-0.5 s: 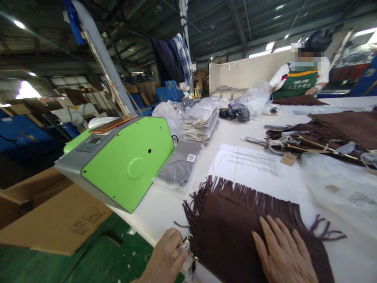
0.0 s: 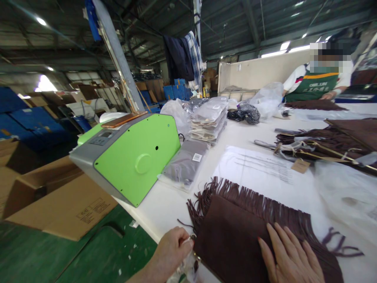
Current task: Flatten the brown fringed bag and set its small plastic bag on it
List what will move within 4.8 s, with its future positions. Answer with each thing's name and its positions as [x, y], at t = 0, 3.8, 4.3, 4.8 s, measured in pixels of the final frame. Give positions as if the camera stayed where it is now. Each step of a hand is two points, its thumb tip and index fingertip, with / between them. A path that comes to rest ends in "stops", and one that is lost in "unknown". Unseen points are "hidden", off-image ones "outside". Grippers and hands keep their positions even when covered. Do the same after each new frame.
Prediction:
brown fringed bag: [253, 236] hidden [243, 223] [254, 231]

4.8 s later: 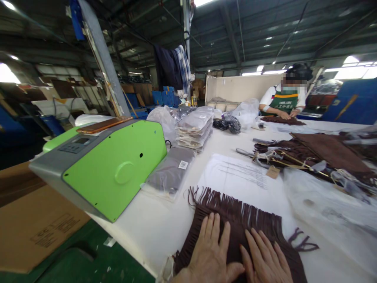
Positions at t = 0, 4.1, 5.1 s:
brown fringed bag: [236, 240] [227, 240] [224, 259]
small clear printed plastic bag: hidden [366, 265] outside
left hand: [244, 276]/[231, 227] [291, 266]/[310, 240] outside/[340, 267]
right hand: [246, 259]/[243, 238] [373, 260]/[356, 268] unknown

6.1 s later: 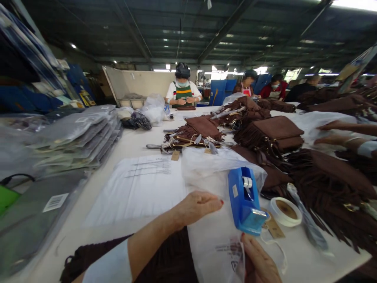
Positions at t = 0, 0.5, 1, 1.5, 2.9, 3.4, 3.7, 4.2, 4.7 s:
brown fringed bag: [156, 263] [156, 263] [156, 263] [156, 263] [162, 274] [162, 266] [161, 266] [157, 267] outside
small clear printed plastic bag: [217, 248] [188, 277] outside [122, 282] [119, 275] [118, 276] [118, 275] [116, 278] outside
left hand: [219, 208]/[217, 205] outside/[173, 254] outside/[108, 270] outside/[103, 262] outside unknown
right hand: [240, 234]/[235, 243] [219, 243]/[201, 253] [153, 253]/[155, 245] [153, 246]/[157, 236] outside/[123, 257] outside/[124, 259] outside/[123, 259] outside/[121, 260] outside/[123, 255]

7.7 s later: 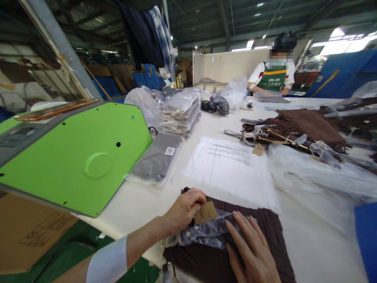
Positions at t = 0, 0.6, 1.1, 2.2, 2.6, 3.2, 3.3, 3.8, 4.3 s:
brown fringed bag: [224, 248] [223, 242] [224, 225] stops
small clear printed plastic bag: [215, 230] [217, 233] [229, 229] stops
left hand: [197, 207]/[206, 206] [204, 218]/[216, 220] [206, 181]/[208, 171] [212, 172]/[209, 175] [217, 177]/[210, 175] [209, 177]/[205, 176] [203, 176]/[202, 176] [184, 163]/[186, 165] [191, 175]/[187, 174]
right hand: [233, 244]/[226, 225] [236, 243]/[227, 223] [239, 187]/[239, 182] [236, 184]/[235, 183] [237, 185]/[242, 185] [236, 181]/[243, 188] [241, 186]/[244, 190] [278, 190]/[278, 189] [274, 191]/[273, 199]

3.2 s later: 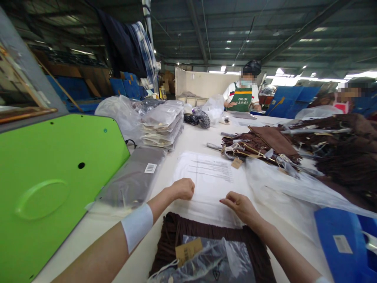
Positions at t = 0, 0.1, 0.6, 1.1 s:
left hand: [194, 196]/[190, 196] [188, 195]/[187, 196] [166, 183]/[169, 185] [175, 197]/[170, 196]
right hand: [221, 200]/[228, 206] [226, 205]/[229, 208] [259, 206]/[259, 204] [257, 209]/[256, 216]

